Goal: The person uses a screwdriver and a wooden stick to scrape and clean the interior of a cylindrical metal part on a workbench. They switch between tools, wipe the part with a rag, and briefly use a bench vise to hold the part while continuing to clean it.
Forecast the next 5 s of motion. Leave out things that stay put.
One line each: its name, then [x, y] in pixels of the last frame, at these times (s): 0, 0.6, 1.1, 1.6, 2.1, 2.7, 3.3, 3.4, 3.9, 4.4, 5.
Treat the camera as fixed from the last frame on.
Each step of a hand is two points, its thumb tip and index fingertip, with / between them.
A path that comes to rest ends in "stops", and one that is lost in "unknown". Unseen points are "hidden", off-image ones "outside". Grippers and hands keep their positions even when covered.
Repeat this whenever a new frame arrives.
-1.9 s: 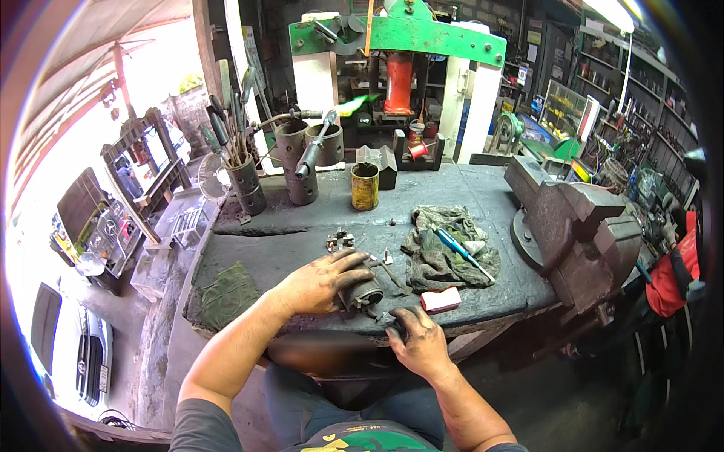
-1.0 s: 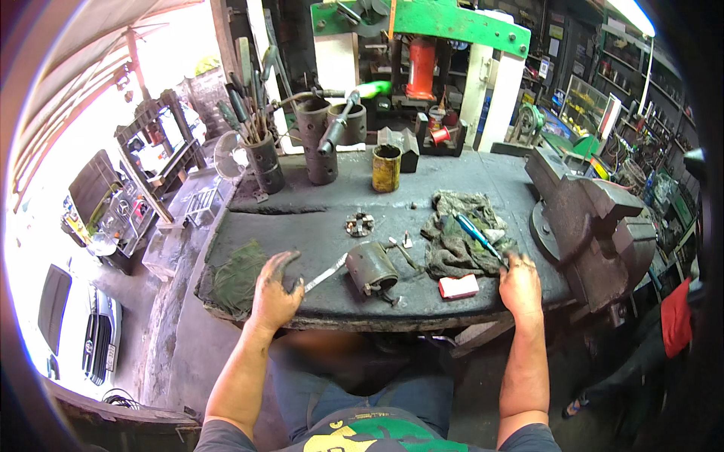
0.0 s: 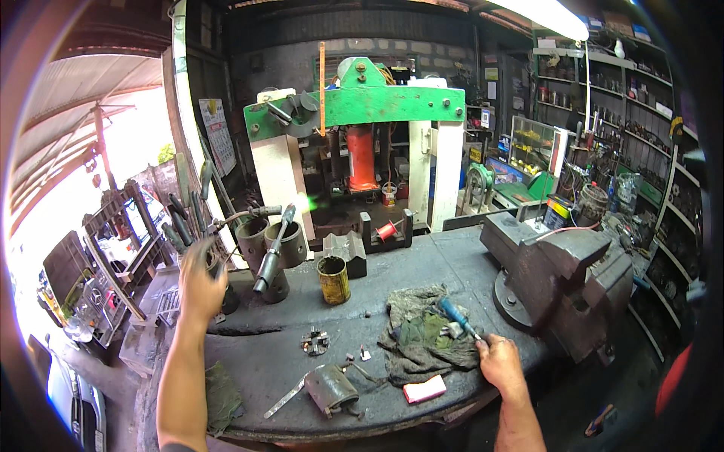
cylindrical metal motor housing: [330, 389] [330, 389] [330, 389] [330, 389] [330, 389] [330, 389] [338, 383] stops
long thin orange blade: [322, 89] [319, 89] [340, 30] [390, 168] outside [477, 444] [453, 412] [451, 415] [449, 413] [444, 400] [443, 410]
left hand: [221, 272]/[209, 246] [257, 397]/[240, 378] [268, 396]/[251, 375] [259, 381]/[238, 362] outside/[348, 444] [349, 441]/[331, 420] [347, 412]/[329, 369] [347, 410]/[329, 369] [347, 413]/[327, 369] [352, 407]/[336, 364] [350, 414]/[327, 369]
right hand: [477, 341]/[485, 335] [319, 73]/[324, 74] [347, 30]/[353, 32] [589, 123]/[572, 112] outside [386, 437]/[383, 430] [372, 406]/[370, 401] [371, 409]/[370, 404] [372, 414]/[373, 408] [384, 402]/[387, 400] [371, 412]/[373, 407]

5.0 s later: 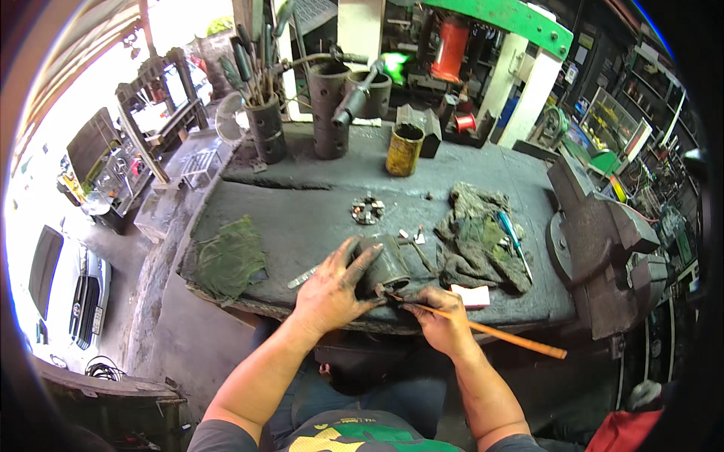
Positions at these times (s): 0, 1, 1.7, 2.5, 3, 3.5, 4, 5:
long thin orange blade: [481, 328] [479, 338] [480, 335] [480, 338] [478, 339] [475, 342] [482, 337] [480, 337]

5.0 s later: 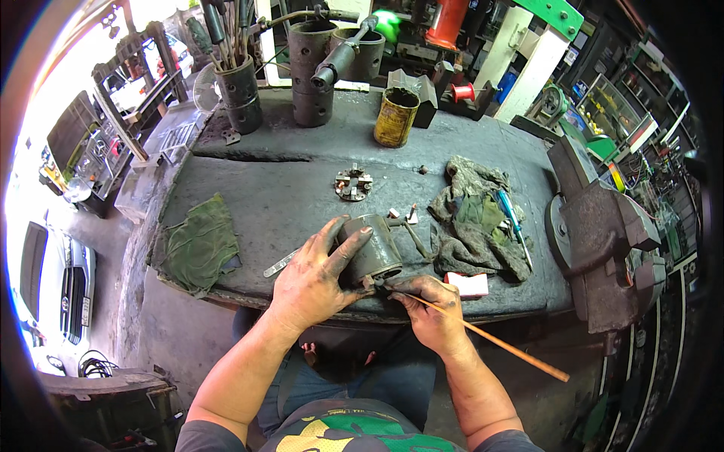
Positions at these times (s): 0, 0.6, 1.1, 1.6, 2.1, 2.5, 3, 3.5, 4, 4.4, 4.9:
long thin orange blade: [478, 331] [476, 332] [475, 333] [480, 329] [487, 322] [483, 327] [478, 340] [494, 323] [493, 310] [484, 322] [543, 241]
left hand: [365, 287]/[366, 227] [366, 288]/[365, 228] [365, 288]/[365, 228] [366, 289]/[365, 228] [365, 288]/[364, 229] [360, 294]/[360, 230] [354, 288]/[354, 229] [355, 294]/[351, 229] [354, 294]/[350, 231] [356, 289]/[356, 232] [354, 282]/[368, 220]
right hand: [393, 293]/[396, 289] [397, 299]/[398, 294] [397, 296]/[397, 294] [397, 294]/[398, 290] [397, 288]/[399, 286] [395, 287]/[400, 287] [389, 293]/[396, 288] [392, 294]/[396, 290] [390, 299]/[395, 290] [393, 297]/[395, 288] [464, 264]/[458, 259]

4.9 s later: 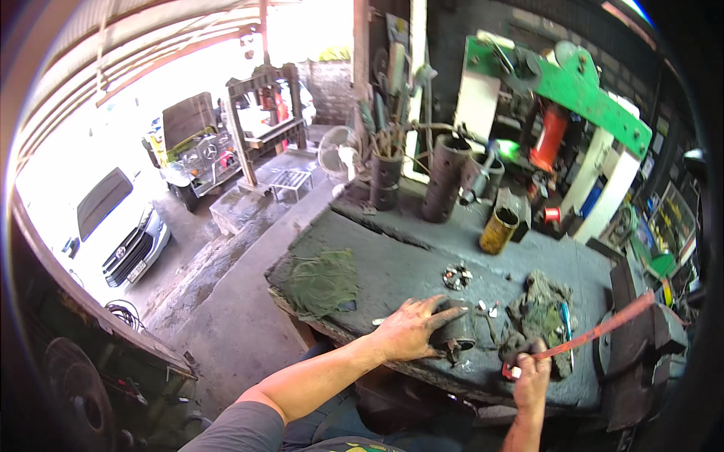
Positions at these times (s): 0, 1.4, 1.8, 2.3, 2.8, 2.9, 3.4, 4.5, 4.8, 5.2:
long thin orange blade: [583, 338] hidden hidden hidden [571, 307] stops
large dark soldering iron: [482, 176] [482, 176] [482, 176] [482, 176] [482, 176] [482, 176] [482, 176] [566, 226] [576, 244] [555, 222]
left hand: [434, 350]/[461, 305] [439, 348]/[454, 299] [438, 348]/[453, 297] [433, 348]/[448, 301] [422, 345]/[439, 298] [421, 345]/[440, 298] [417, 342]/[441, 300] [401, 322]/[401, 293] [402, 324]/[399, 297] [409, 330]/[402, 307]
right hand: [521, 355]/[517, 351] [517, 241]/[525, 230] [516, 238]/[525, 225] [511, 328]/[524, 291] [452, 385]/[453, 349] [448, 381]/[447, 347] [449, 377]/[455, 349] [554, 263]/[556, 259] [578, 297]/[584, 292] [568, 228]/[582, 220]

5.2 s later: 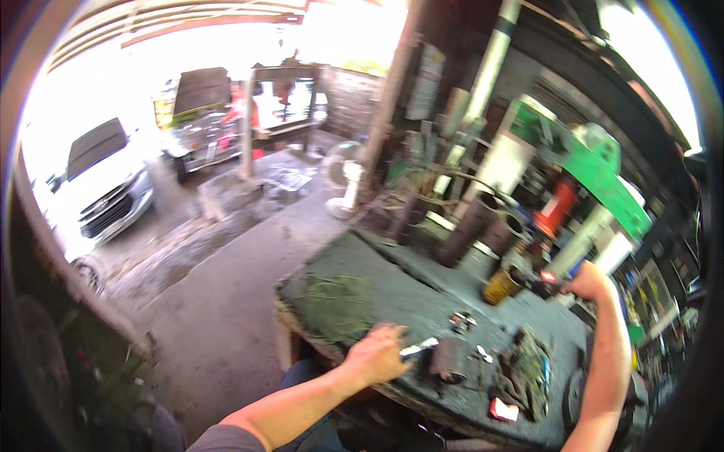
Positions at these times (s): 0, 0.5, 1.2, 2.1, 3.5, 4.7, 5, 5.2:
large dark soldering iron: [554, 287] [551, 279] [527, 419] [492, 405] stops
left hand: [409, 363]/[403, 340] [411, 358]/[409, 342] [394, 348]/[391, 334] [398, 348]/[399, 336] [411, 357]/[414, 337] stops
right hand: [563, 293]/[575, 288] [571, 291]/[579, 290] outside/[535, 444] [515, 430]/[526, 407] [522, 416]/[532, 414] [521, 419]/[534, 412] [524, 421]/[534, 408] [524, 419]/[533, 404]

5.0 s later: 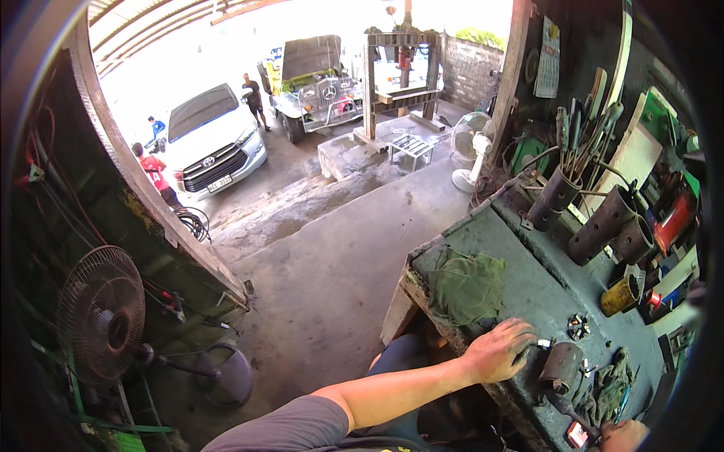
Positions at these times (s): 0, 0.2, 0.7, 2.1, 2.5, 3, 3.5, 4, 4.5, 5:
flat silver solder strip: [543, 342] [543, 342] [543, 342] [543, 342] [543, 342] [543, 342] [543, 342] [536, 339] [535, 334] [526, 388]
small dark carbon brush: [540, 399] [540, 399] [540, 399] [530, 404] [531, 404] [530, 405] [511, 379] [516, 364] stops
left hand: [521, 360]/[531, 338] [522, 356]/[529, 337] [510, 361]/[523, 354] [525, 410]/[528, 402] [525, 410]/[528, 402] [524, 411]/[529, 402] [510, 385]/[511, 373] [509, 338]/[509, 322] [506, 333]/[511, 316] [485, 390]/[503, 377]
right hand: [592, 451]/[605, 441] [592, 450]/[605, 436] [592, 448]/[606, 434] [601, 443]/[606, 431] [600, 445]/[605, 433] [587, 451]/[603, 428] outside/[603, 434] outside/[598, 434] outside/[594, 438] outside/[590, 442]

